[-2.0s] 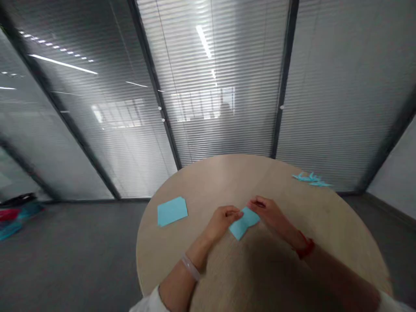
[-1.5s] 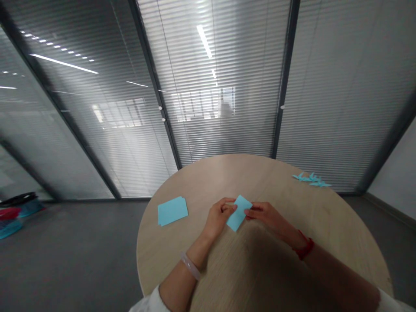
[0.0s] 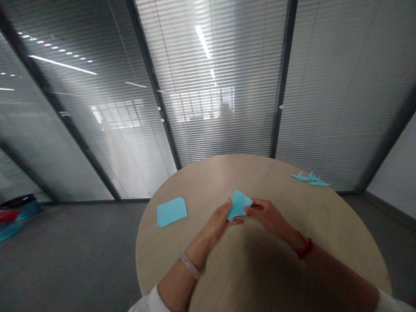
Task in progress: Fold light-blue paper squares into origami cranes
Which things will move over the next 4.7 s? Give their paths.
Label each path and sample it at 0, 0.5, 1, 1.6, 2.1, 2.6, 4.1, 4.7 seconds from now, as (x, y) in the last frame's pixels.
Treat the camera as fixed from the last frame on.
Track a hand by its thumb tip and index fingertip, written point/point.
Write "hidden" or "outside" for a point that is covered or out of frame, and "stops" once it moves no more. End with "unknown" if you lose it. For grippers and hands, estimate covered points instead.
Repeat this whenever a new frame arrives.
light-blue folded paper square: (239, 205) (240, 206) (242, 208) (244, 213) (246, 232) (241, 215) (235, 214) (232, 217)
left hand: (231, 200)/(244, 204) (228, 198)/(241, 205) (235, 204)/(239, 201) (241, 214)/(240, 204) (246, 220)/(247, 220) (236, 204)/(240, 209) (232, 200)/(231, 207) (232, 203)/(233, 209)
right hand: (245, 209)/(245, 212) (249, 204)/(252, 208) (251, 201)/(251, 201) (251, 201)/(247, 198) (244, 210)/(237, 206) (247, 206)/(245, 201) (247, 213)/(235, 210) (243, 217)/(232, 217)

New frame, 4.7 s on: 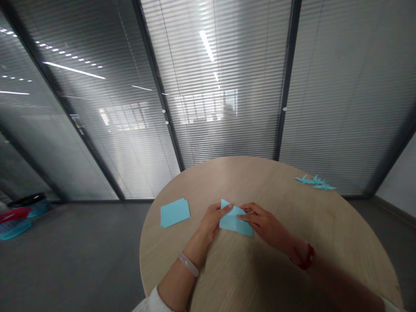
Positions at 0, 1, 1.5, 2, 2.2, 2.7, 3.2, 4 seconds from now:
light-blue folded paper square: (235, 219) (238, 225) (239, 225) (238, 227) (237, 227) stops
left hand: (234, 205)/(235, 211) (241, 208)/(240, 213) (239, 206)/(235, 215) (237, 204)/(235, 212) (235, 204)/(235, 209) (236, 203)/(235, 210) (230, 199)/(229, 213) (241, 211)/(234, 219)
right hand: (245, 220)/(235, 219) (241, 215)/(249, 225) (241, 216)/(251, 224) (240, 217)/(250, 226) (239, 218)/(251, 226) (239, 219)/(250, 228) (238, 220)/(252, 228) (240, 221)/(254, 229)

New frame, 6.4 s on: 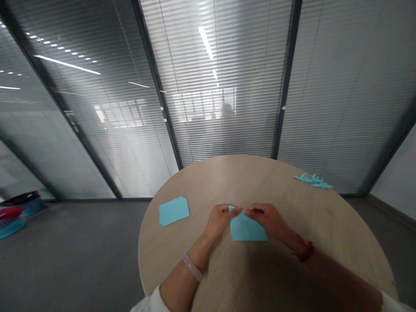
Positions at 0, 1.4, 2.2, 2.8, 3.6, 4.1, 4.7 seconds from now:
light-blue folded paper square: (246, 226) (234, 207) (241, 207) (243, 208) stops
left hand: (243, 208)/(242, 217) (235, 204)/(236, 208) (244, 210)/(247, 211) (245, 209)/(250, 215) (249, 215)/(249, 218) (245, 208)/(251, 216) (246, 212)/(249, 217)
right hand: (245, 212)/(246, 219) (251, 214)/(240, 205) (247, 211)/(250, 212) stops

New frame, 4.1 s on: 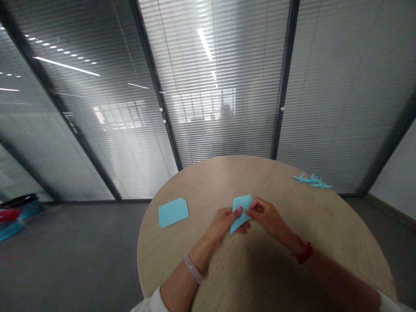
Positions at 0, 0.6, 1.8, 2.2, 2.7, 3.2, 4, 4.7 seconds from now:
light-blue folded paper square: (241, 211) (241, 211) (244, 214) (245, 211) (243, 211) (245, 216) (245, 220) (244, 222)
left hand: (243, 208)/(249, 217) (244, 213)/(247, 218) (250, 225)/(249, 225) (241, 212)/(236, 212) (241, 210)/(232, 199) (242, 214)/(235, 201) (237, 204)/(236, 210) (232, 200)/(232, 208)
right hand: (246, 211)/(252, 213) (245, 211)/(251, 213) (244, 213)/(245, 200) (247, 212)/(247, 206) (245, 213)/(248, 211) (242, 220)/(245, 216) (242, 222)/(246, 221) (241, 224)/(245, 223)

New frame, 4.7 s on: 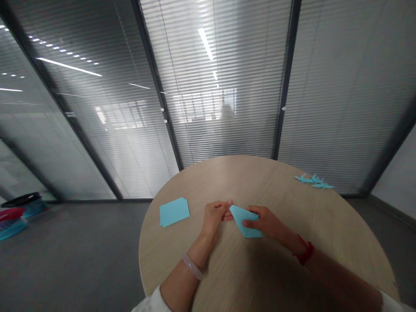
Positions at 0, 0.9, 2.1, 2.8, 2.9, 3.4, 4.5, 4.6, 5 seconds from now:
light-blue folded paper square: (245, 221) (242, 221) (244, 217) (246, 216) (246, 215) (247, 213) (249, 212) stops
left hand: (233, 200)/(233, 207) (227, 197)/(227, 208) (240, 205)/(235, 216) (244, 208)/(238, 218) (243, 208)/(237, 218) (245, 211)/(241, 218) (246, 211)/(243, 221) (245, 211)/(243, 221) (243, 209)/(241, 221)
right hand: (242, 223)/(246, 222) (239, 223)/(244, 222) (241, 220)/(243, 212) (243, 218)/(245, 212) (243, 220)/(245, 215) (245, 219)/(245, 221) (246, 217)/(246, 220) (246, 217)/(245, 220) (246, 214)/(246, 216)

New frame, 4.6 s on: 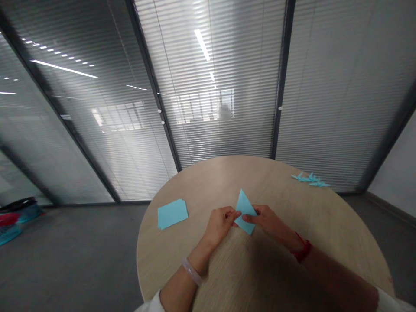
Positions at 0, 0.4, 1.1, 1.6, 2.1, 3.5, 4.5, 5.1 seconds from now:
light-blue folded paper square: (246, 212) (246, 210) (243, 206) (240, 203) (236, 207) (235, 217) stops
left hand: (241, 212)/(239, 222) (239, 209)/(238, 222) (235, 206)/(232, 219) (240, 216)/(235, 193) (229, 201)/(232, 206) (230, 201)/(234, 206) (226, 199)/(230, 207) (231, 203)/(232, 208)
right hand: (242, 218)/(242, 220) (242, 215)/(242, 217) (245, 207)/(245, 213) (247, 205)/(244, 212) (242, 210)/(242, 219) (246, 209)/(237, 204) (247, 214)/(235, 211) (246, 217)/(233, 212)

